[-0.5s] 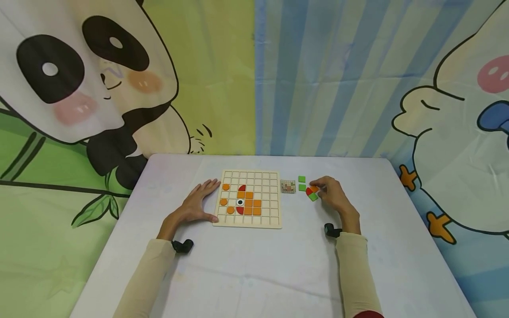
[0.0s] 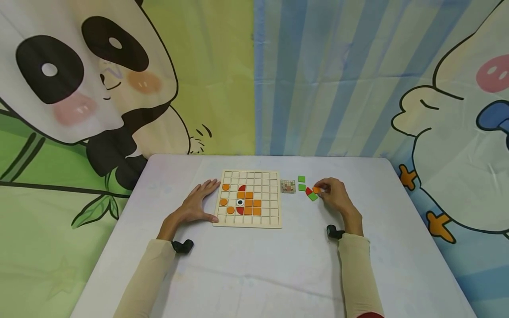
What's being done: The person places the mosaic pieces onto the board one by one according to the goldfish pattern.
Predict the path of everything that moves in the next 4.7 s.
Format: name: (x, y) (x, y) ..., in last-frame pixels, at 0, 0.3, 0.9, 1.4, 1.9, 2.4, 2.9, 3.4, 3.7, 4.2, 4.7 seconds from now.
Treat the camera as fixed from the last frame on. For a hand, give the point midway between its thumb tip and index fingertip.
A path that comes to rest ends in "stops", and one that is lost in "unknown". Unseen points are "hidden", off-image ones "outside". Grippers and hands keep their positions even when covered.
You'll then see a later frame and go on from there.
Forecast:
orange square tile: (317, 189) (319, 187) (312, 186) (289, 188) (270, 195) (265, 196) (262, 196) (260, 195) stops
right hand: (316, 191) (318, 189) (309, 188) (287, 190) (267, 197) (263, 197) (259, 196) stops

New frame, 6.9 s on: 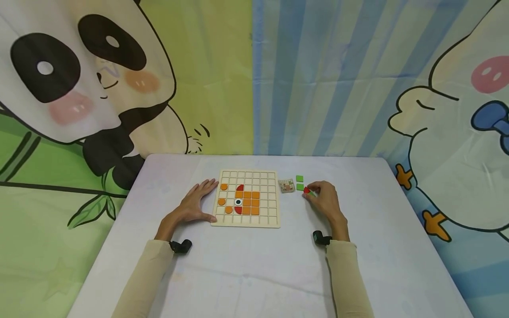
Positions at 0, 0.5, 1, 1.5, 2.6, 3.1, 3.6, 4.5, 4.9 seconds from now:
red quarter-circle tile: (307, 190) (307, 191) (308, 190) (290, 199) (267, 211) (269, 211) (266, 211) stops
right hand: (305, 192) (306, 193) (305, 191) (288, 200) (266, 212) (263, 214) stops

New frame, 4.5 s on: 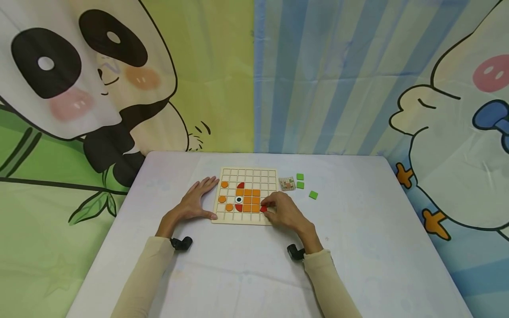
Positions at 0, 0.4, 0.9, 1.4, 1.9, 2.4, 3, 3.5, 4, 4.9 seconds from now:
right hand: (261, 211) (261, 211) (262, 210) (261, 210) (261, 210) (282, 200) (310, 196) (314, 197) (314, 197) (306, 195)

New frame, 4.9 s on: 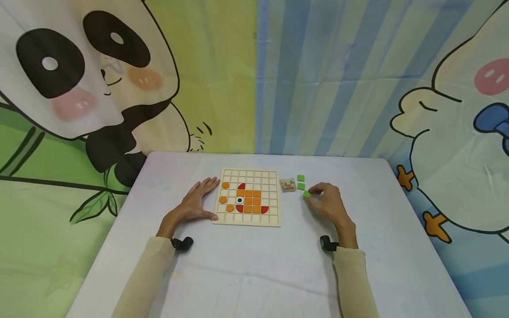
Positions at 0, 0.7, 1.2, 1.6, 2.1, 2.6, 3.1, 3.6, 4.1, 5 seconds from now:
green square tile: (307, 194) (277, 188) stops
right hand: (306, 196) (274, 190) (272, 187) (271, 186) (270, 187) (292, 185) (302, 188) (302, 188) (302, 188) (293, 187)

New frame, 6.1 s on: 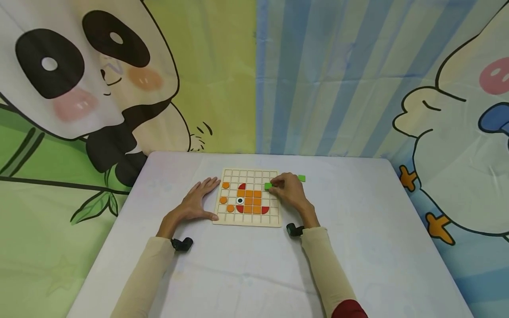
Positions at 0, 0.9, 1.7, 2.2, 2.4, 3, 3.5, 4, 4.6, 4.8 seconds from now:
green square tile: (301, 178) (301, 178) (301, 178) (301, 178) (301, 178) (301, 178) (302, 179) (302, 178) (282, 177) (278, 178)
right hand: (268, 187) (266, 186) (270, 186) (266, 186) (272, 182) (300, 176) (302, 180) (302, 179) (283, 178) (277, 178)

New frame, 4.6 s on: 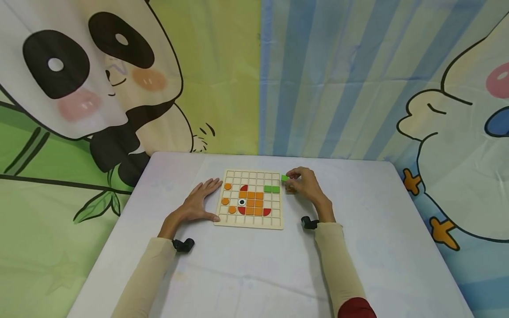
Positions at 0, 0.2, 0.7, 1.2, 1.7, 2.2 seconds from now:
green square tile: (285, 178) (280, 179) (270, 181) stops
right hand: (285, 179) (279, 180) (270, 182) stops

